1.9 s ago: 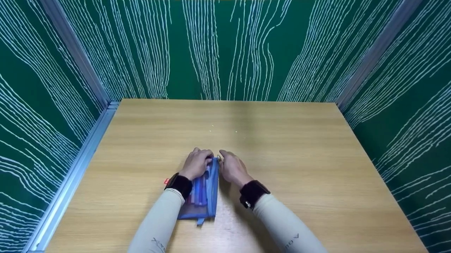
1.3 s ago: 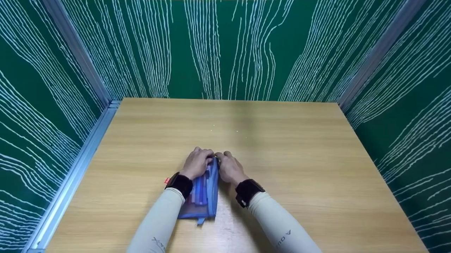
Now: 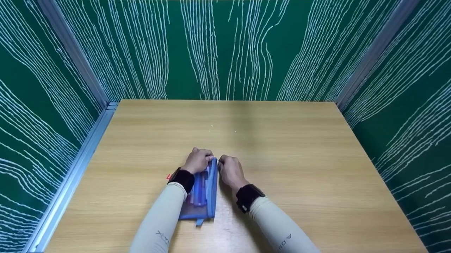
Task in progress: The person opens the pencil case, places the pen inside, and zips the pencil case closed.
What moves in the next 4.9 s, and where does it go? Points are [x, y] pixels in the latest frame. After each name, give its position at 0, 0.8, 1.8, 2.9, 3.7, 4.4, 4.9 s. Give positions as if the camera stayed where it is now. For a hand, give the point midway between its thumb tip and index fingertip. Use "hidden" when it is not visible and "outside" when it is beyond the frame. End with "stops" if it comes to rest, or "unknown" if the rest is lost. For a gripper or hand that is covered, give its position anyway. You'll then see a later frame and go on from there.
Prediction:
right hand: [229, 163] [230, 164] [230, 170] [230, 174] [229, 178] [230, 181] [230, 183]

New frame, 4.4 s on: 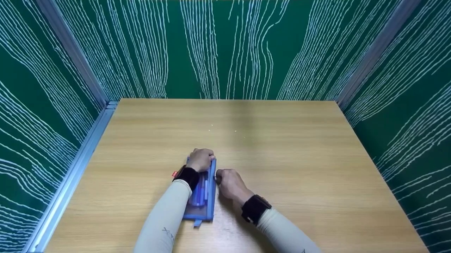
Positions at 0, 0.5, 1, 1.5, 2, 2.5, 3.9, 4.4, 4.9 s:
right hand: [230, 181] [230, 183] [231, 184] [231, 186] [231, 189] [231, 193] [234, 200] [234, 203] [234, 207]

